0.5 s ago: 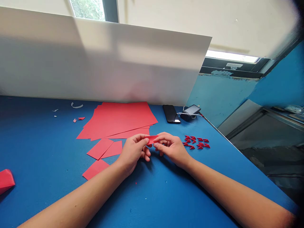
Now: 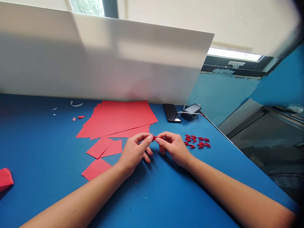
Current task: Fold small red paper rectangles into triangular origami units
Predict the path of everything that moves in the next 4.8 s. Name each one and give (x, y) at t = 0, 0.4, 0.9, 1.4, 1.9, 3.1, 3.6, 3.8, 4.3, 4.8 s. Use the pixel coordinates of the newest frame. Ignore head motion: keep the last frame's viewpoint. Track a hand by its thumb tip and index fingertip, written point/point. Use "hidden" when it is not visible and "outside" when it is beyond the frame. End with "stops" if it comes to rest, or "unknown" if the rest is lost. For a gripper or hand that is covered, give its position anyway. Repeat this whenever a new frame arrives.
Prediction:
small red paper rectangle: (154, 138) (154, 138) (154, 139) (154, 140) (156, 142) (156, 142) (157, 146) (155, 142) (157, 146) (161, 154)
left hand: (153, 136)/(154, 137) (154, 138)/(151, 135) (154, 138)/(152, 137) (154, 139)/(152, 137) (155, 139)/(155, 143) (158, 143)/(157, 146) (158, 142)/(156, 147) (154, 139)/(153, 144) (156, 143)/(153, 148) (160, 151)/(159, 155)
right hand: (156, 139)/(157, 141) (156, 140)/(157, 142) (156, 140)/(156, 139) (157, 140)/(157, 140) (159, 141)/(157, 138) (158, 141)/(163, 134) (157, 143)/(162, 137) (158, 140)/(163, 136) (159, 142)/(160, 138) (162, 152)/(162, 151)

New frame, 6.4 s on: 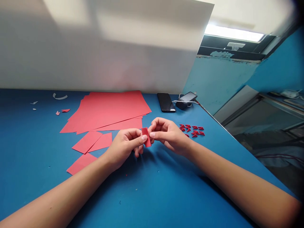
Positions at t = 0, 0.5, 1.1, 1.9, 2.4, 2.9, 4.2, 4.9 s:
small red paper rectangle: (146, 137) (146, 137) (141, 131) (143, 132) (147, 132) (148, 133) (149, 131) (145, 130)
left hand: (148, 137)/(144, 144) (148, 137)/(144, 145) (146, 134)/(143, 135) (147, 132)/(147, 133) (146, 131)/(146, 134) (145, 132)/(144, 136) (142, 129)/(143, 133) (142, 129)/(143, 132)
right hand: (150, 136)/(154, 130) (150, 138)/(154, 131) (145, 137)/(146, 136) (150, 135)/(142, 131) (149, 135)/(144, 131) (149, 137)/(143, 132) (150, 135)/(146, 130) (148, 131)/(148, 134)

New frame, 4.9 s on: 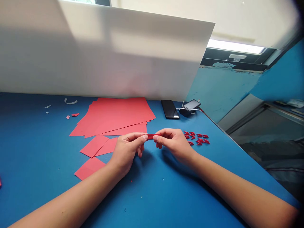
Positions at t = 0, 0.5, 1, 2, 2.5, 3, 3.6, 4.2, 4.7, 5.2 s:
left hand: (148, 135)/(149, 138) (147, 134)/(148, 137) (150, 138)/(148, 142) (151, 138)/(149, 144) (151, 138)/(148, 145) (151, 138)/(150, 144) (153, 139)/(150, 146) (150, 138)/(148, 145) (150, 136)/(148, 144) (154, 139)/(152, 141)
right hand: (154, 137)/(154, 140) (156, 136)/(155, 138) (157, 138)/(158, 140) (151, 140)/(153, 146) (153, 137)/(153, 146) (151, 140)/(153, 148) (152, 144)/(156, 152) (151, 145)/(156, 154) (150, 145)/(157, 153) (155, 136)/(153, 138)

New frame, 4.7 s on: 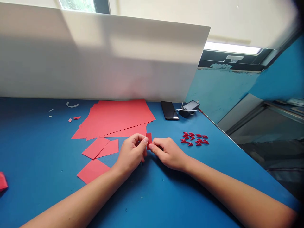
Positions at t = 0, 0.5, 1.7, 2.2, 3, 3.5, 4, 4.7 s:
small red paper rectangle: (149, 140) (148, 139) (157, 142) (152, 143) (146, 145) (150, 147) (154, 145) (155, 151)
left hand: (149, 137)/(147, 145) (153, 140)/(152, 143) (152, 144)/(150, 151) (153, 141)/(152, 146) (145, 135)/(139, 144) (153, 139)/(150, 147) (154, 144)/(149, 154) (159, 152)/(154, 166)
right hand: (150, 146)/(157, 155) (154, 137)/(152, 139) (159, 134)/(161, 140) (153, 141)/(155, 145) (156, 159)/(163, 165) (151, 143)/(152, 149) (155, 139)/(156, 144) (155, 142)/(159, 150)

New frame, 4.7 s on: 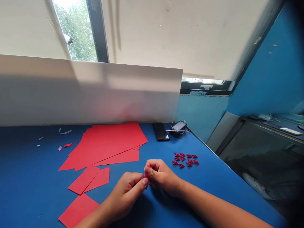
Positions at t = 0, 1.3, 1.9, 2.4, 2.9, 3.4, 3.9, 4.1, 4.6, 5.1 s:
small red paper rectangle: (145, 178) (143, 168) (143, 173) (143, 174) (145, 179) (144, 185) (144, 164) (144, 165) (147, 165) (152, 174)
left hand: (149, 179)/(145, 195) (147, 168)/(146, 184) (147, 167)/(152, 186) (142, 165)/(138, 182) (145, 167)/(143, 185) (146, 168)/(144, 187) (144, 164)/(143, 172) (145, 166)/(146, 170) (147, 173)/(151, 174) (151, 180)/(158, 183)
right hand: (145, 169)/(150, 176) (144, 178)/(147, 185) (143, 171)/(148, 185) (143, 171)/(145, 184) (144, 175)/(148, 181) (143, 174)/(145, 180) (145, 163)/(146, 164) (144, 161)/(147, 162) (146, 160)/(147, 159) (147, 164)/(154, 168)

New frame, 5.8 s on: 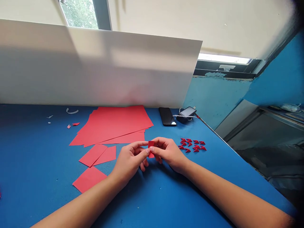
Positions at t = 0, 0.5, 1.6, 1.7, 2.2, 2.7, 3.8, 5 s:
small red paper rectangle: (151, 149) (146, 146) (146, 148) (147, 149) (149, 144) (150, 146) (149, 149) (149, 150)
left hand: (152, 148)/(150, 144) (146, 147)/(144, 147) (146, 151)/(145, 149) (146, 151)/(145, 148) (151, 150)/(149, 149) (150, 148)/(150, 152) (147, 146)/(148, 149) (148, 150)/(150, 153)
right hand: (149, 148)/(149, 148) (151, 153)/(147, 150) (150, 157)/(146, 157) (150, 156)/(147, 156) (150, 147)/(151, 148) (150, 146)/(150, 145) (151, 149)/(150, 149) (151, 150)/(150, 152)

